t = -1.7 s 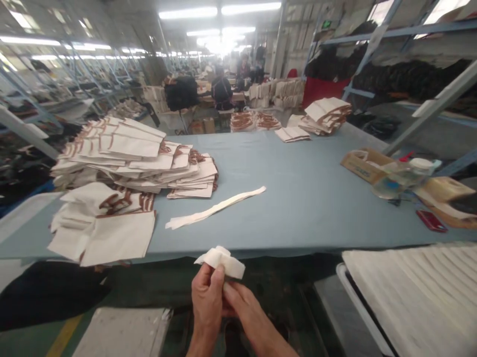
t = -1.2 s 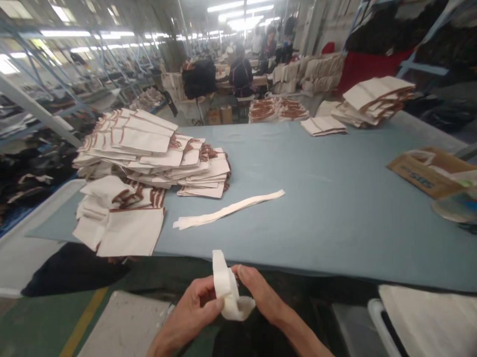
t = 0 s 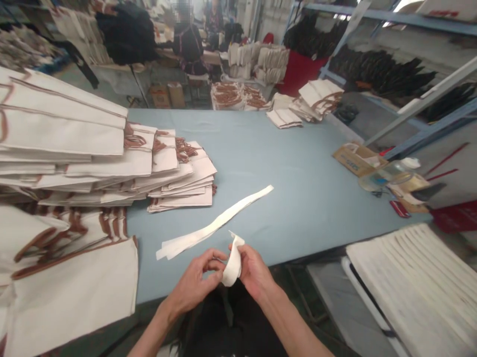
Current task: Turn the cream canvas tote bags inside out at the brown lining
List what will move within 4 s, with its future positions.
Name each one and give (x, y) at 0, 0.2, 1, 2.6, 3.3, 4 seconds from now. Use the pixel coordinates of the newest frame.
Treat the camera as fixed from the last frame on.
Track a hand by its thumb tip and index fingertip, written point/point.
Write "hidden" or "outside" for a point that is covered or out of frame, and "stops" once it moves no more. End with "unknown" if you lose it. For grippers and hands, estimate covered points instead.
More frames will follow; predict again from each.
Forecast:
bundle of white fabric strips: (233, 263) (234, 260) (232, 241) (234, 234) stops
left hand: (226, 272)/(230, 264) (228, 260)/(232, 269) (213, 255)/(211, 255) (240, 224)/(240, 228) (213, 249)/(211, 248) (211, 247)/(209, 245)
right hand: (237, 247)/(233, 247) (241, 240)/(237, 240) (247, 225)/(243, 226) (244, 220)/(240, 220) unknown

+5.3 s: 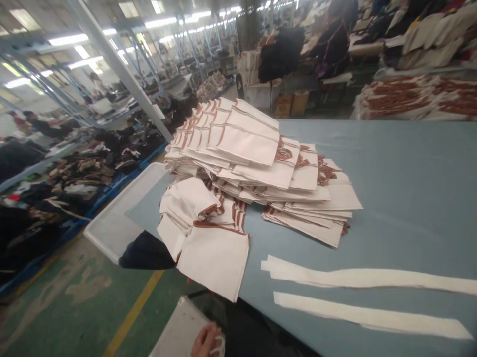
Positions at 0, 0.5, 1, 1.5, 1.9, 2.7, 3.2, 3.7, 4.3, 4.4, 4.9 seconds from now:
cream tote bag with brown lining: (214, 260) (210, 251) (212, 249) (194, 242) (163, 232) (214, 274) (216, 262) (220, 253) stops
single white fabric strip: hidden hidden hidden hidden hidden hidden hidden (288, 264) (289, 265) (297, 269) (327, 271)

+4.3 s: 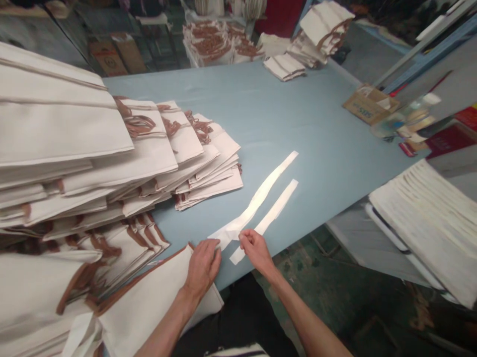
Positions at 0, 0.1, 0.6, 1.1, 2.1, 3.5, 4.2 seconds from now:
single white fabric strip: (227, 234) (234, 230) (249, 212) (258, 202) (257, 234) outside outside
left hand: (223, 248)/(222, 244) (233, 237)/(231, 236) (236, 225)/(235, 228) (235, 224)/(235, 227) (221, 228)/(252, 227) outside outside/(215, 345)
right hand: (236, 234)/(236, 236) (240, 230)/(240, 231) (272, 195)/(264, 199) (297, 162)/(292, 163) (285, 239)/(283, 257) unknown

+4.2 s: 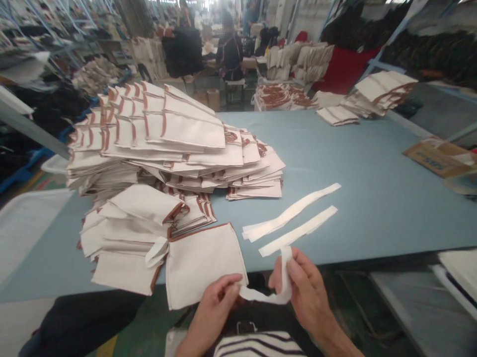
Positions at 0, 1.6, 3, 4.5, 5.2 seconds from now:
cream tote bag with brown lining: (204, 264) (206, 253) (218, 276) (205, 248) (215, 247)
single white fabric strip: (270, 296) hidden (218, 259) (251, 273) (246, 262)
left hand: (237, 277)/(245, 277) (211, 232)/(212, 246) (209, 259)/(203, 268) (221, 251)/(223, 273) (225, 233)/(213, 260)

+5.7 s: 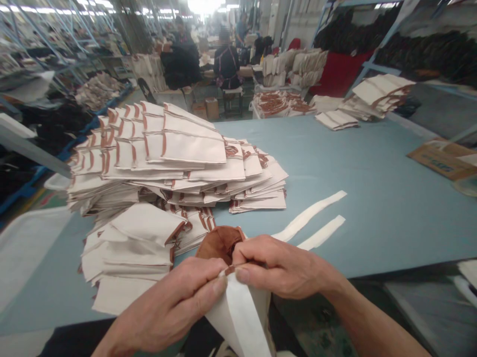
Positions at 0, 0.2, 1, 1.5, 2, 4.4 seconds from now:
cream tote bag with brown lining: (233, 283) (235, 283) (238, 276) (241, 275) (239, 276) (241, 349)
single white fabric strip: (246, 317) (241, 313) (245, 315) (241, 316) (237, 331) hidden
left hand: (230, 274)/(218, 306) (226, 274)/(226, 295) (224, 282)/(244, 276) (224, 276)/(230, 277) (248, 294)/(208, 299) (149, 323)/(171, 302)
right hand: (234, 275)/(252, 282) (247, 268)/(250, 277) (247, 285)/(246, 283) (247, 280)/(245, 284) (245, 294)/(243, 297) outside/(272, 321)

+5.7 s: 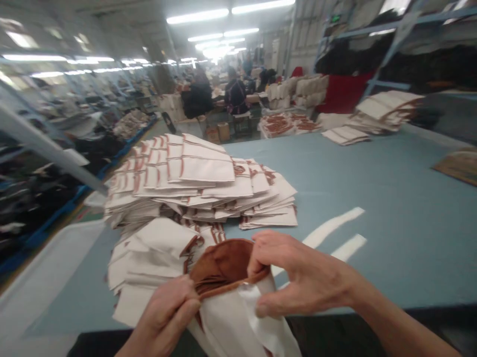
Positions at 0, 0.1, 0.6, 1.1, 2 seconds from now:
cream tote bag with brown lining: (238, 307) (231, 304) outside hidden hidden
single white fabric strip: (257, 317) (263, 310) (35, 300) hidden hidden
cream tote bag with brown lining: (133, 306) (133, 306) (133, 306) (143, 304) (93, 232)
left hand: (205, 293)/(195, 320) (198, 297)/(184, 337) outside (146, 291)/(137, 290) (71, 266)/(97, 260)
right hand: (260, 321)/(266, 291) (254, 296)/(258, 282) (207, 262)/(217, 274) (208, 275)/(217, 288) (148, 244)/(150, 235)

